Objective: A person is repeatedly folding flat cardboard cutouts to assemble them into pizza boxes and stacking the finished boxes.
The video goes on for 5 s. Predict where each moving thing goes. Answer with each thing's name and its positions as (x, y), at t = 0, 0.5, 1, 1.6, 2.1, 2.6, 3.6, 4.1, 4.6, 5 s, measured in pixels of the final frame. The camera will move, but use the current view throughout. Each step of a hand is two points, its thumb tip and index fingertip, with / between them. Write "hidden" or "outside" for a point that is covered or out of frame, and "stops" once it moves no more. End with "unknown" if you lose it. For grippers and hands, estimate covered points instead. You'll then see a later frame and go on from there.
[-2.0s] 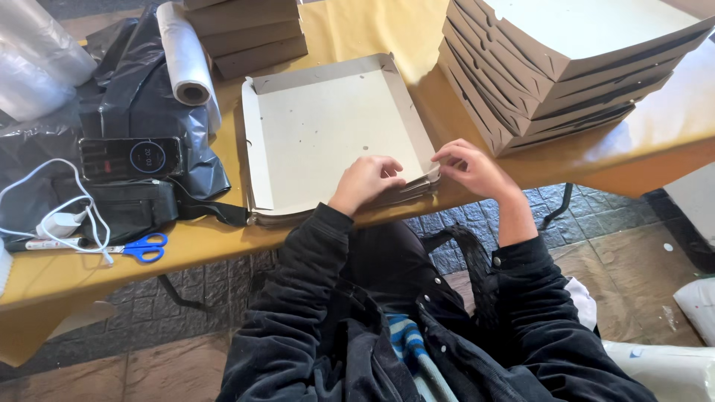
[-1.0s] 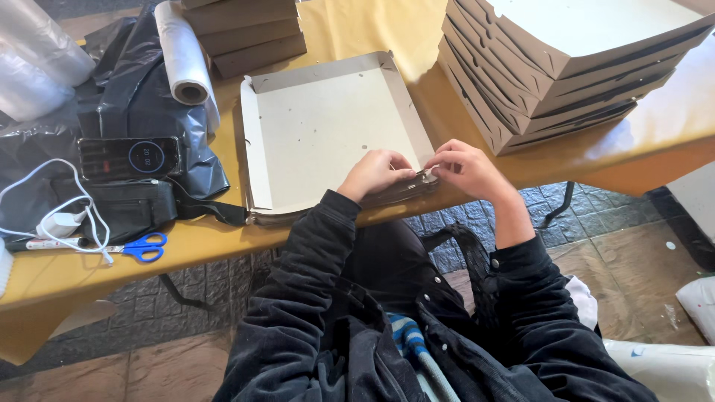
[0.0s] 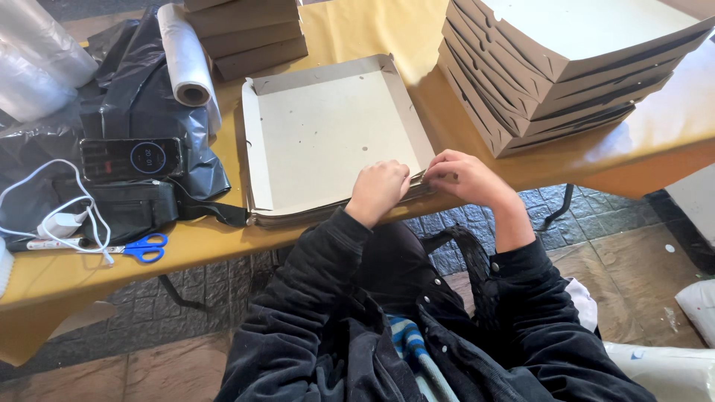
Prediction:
left hand: (407, 178)/(402, 180) (400, 169)/(399, 170) (407, 168)/(405, 166) (411, 168)/(407, 166) (408, 177)/(403, 176) (334, 198)/(330, 190) (365, 237)/(369, 232) (363, 225)/(359, 211) (364, 234)/(363, 213) (364, 230)/(362, 204)
right hand: (429, 185)/(425, 179) (437, 179)/(432, 159) (436, 152)/(439, 148) (422, 161)/(423, 149) (415, 176)/(414, 171) (425, 162)/(427, 158) (423, 164)/(422, 147) (367, 238)/(365, 226) (364, 228)/(358, 220) (356, 223)/(352, 215)

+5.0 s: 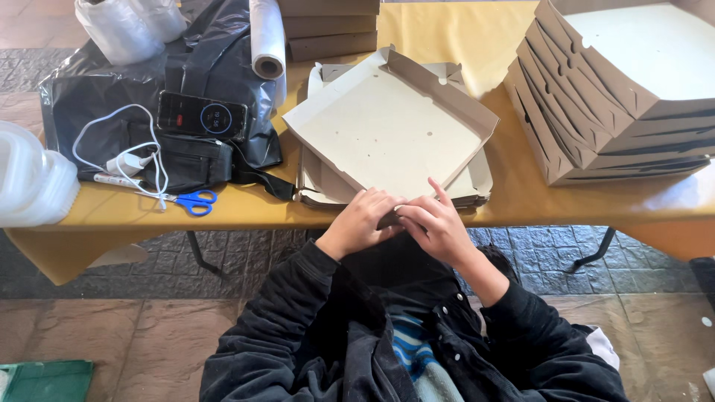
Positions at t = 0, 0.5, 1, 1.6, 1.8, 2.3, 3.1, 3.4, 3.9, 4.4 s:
cardboard pizza box: (391, 130) (392, 130) (394, 129) (396, 130) (394, 134) (406, 143) (408, 140) (412, 138) (414, 134) (414, 142)
left hand: (403, 230)/(406, 204) (408, 228)/(409, 196) (409, 224)/(409, 196) (393, 221)/(395, 202) (375, 210)/(379, 197) (327, 195)/(325, 193) (392, 230)/(394, 229) (390, 233)/(411, 207) (387, 231)/(410, 203) (360, 206)/(372, 198)
right hand: (397, 221)/(395, 212) (400, 220)/(400, 214) (398, 217)/(396, 211) (401, 223)/(401, 214) (399, 229)/(399, 211) (463, 217)/(464, 210) (439, 207)/(433, 191) (397, 237)/(390, 229) (392, 231)/(390, 221) (408, 236)/(408, 224)

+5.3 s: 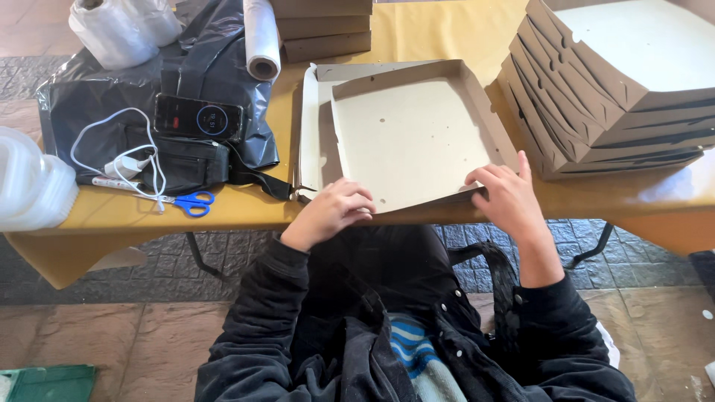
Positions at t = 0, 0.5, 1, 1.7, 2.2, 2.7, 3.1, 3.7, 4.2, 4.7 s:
cardboard pizza box: (418, 136) (414, 135) (415, 133) (417, 132) (415, 131) (416, 132) (411, 136) (443, 108) (623, 54) (692, 33)
left hand: (372, 218)/(371, 213) (393, 233)/(400, 231) (394, 229)/(393, 214) (402, 232)/(396, 213) (401, 235)/(398, 200) (398, 230)/(393, 209) (385, 220)/(382, 209) (419, 227)/(419, 223) (556, 134)/(560, 130) (641, 74)/(659, 60)
right hand: (474, 195)/(470, 184) (414, 221)/(414, 211) (396, 235)/(394, 228) (391, 229)/(390, 219) (398, 228)/(395, 220) (401, 225)/(394, 213) (474, 183)/(471, 174) (555, 147)/(562, 143) outside outside

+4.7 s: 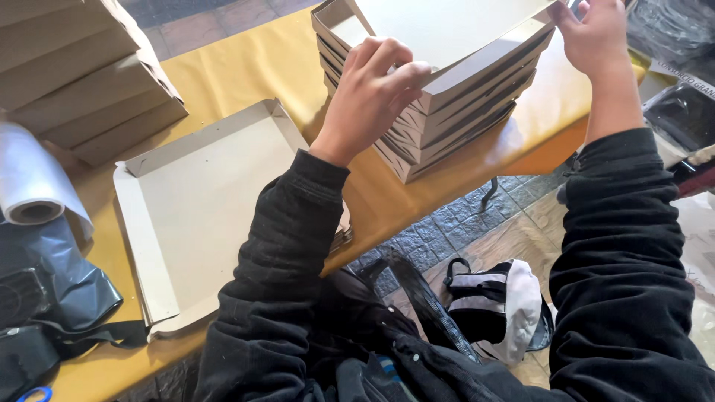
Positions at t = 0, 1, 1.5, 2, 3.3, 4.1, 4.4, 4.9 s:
cardboard pizza box: (447, 28) (441, 20) (439, 26) (442, 43) stops
cardboard pizza box: (212, 212) (212, 212) (212, 212) (212, 212) (229, 214) stops
left hand: (420, 85)/(425, 72) (439, 78)/(440, 67) (444, 97)/(431, 95) (423, 130)/(427, 106) (263, 276)/(264, 267) (251, 272)/(252, 270) (256, 271)/(256, 269) (232, 291)/(234, 285)
right hand: outside (561, 5)/(562, 2) (554, 19)/(551, 3) (544, 3)/outside (354, 211)/(348, 200) (353, 199)/(356, 195) (344, 214)/(348, 207) (351, 209)/(352, 203)

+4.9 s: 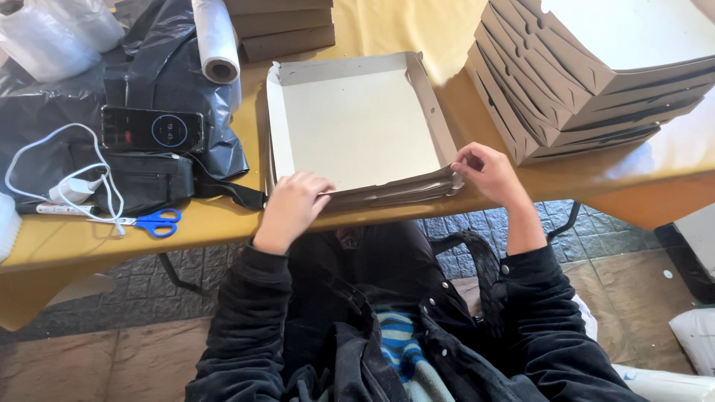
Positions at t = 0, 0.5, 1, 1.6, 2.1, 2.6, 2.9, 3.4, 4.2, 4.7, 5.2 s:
cardboard pizza box: (357, 127) (359, 126) (355, 130) (355, 129) (355, 127) (360, 127) (365, 132) (376, 134) (393, 132) stops
left hand: (329, 198)/(331, 194) (302, 199)/(308, 202) (361, 225)/(363, 222) (380, 229)/(384, 211) (366, 229)/(383, 198) (350, 213)/(363, 206) (326, 197)/(333, 195) (308, 199)/(312, 200) (369, 224)/(375, 219) (370, 228)/(364, 216) (372, 231)/(368, 223)
right hand: (454, 168)/(457, 163) (464, 155)/(465, 144) (450, 163)/(455, 137) (379, 240)/(374, 230) (371, 226)/(369, 216) (366, 233)/(369, 211) (384, 229)/(385, 218) (447, 198)/(447, 191) (387, 230)/(387, 218) (377, 235)/(370, 228) (376, 237)/(369, 234)

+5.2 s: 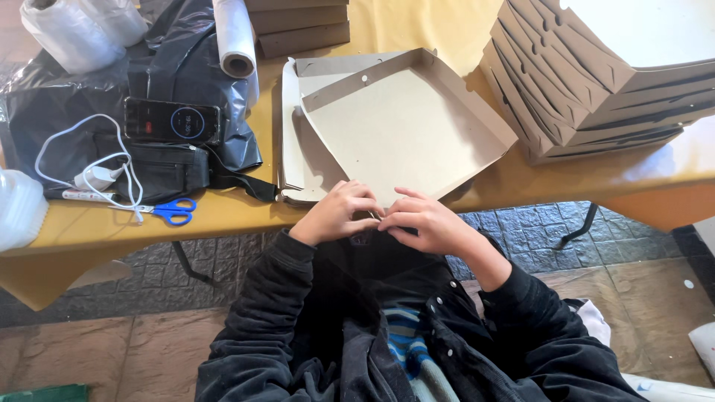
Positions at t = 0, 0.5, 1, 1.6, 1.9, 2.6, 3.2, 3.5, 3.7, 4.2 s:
cardboard pizza box: (407, 128) (409, 129) (402, 133) (393, 136) (401, 133) (392, 131) stops
left hand: (383, 227)/(379, 218) (384, 233)/(380, 215) (370, 218)/(368, 203) (329, 197)/(332, 192) (336, 204)/(342, 200) (378, 228)/(385, 228) (383, 222)/(380, 210) (395, 235)/(388, 209) (395, 238)/(388, 208) (385, 222)/(375, 211)
right hand: (386, 233)/(379, 229) (383, 219)/(381, 213) (381, 233)/(382, 219) (448, 214)/(450, 208) (476, 201)/(477, 191) (426, 198)/(419, 187) (388, 227)/(381, 221) (386, 222)/(378, 214) (384, 222)/(377, 213) (412, 200)/(410, 185)

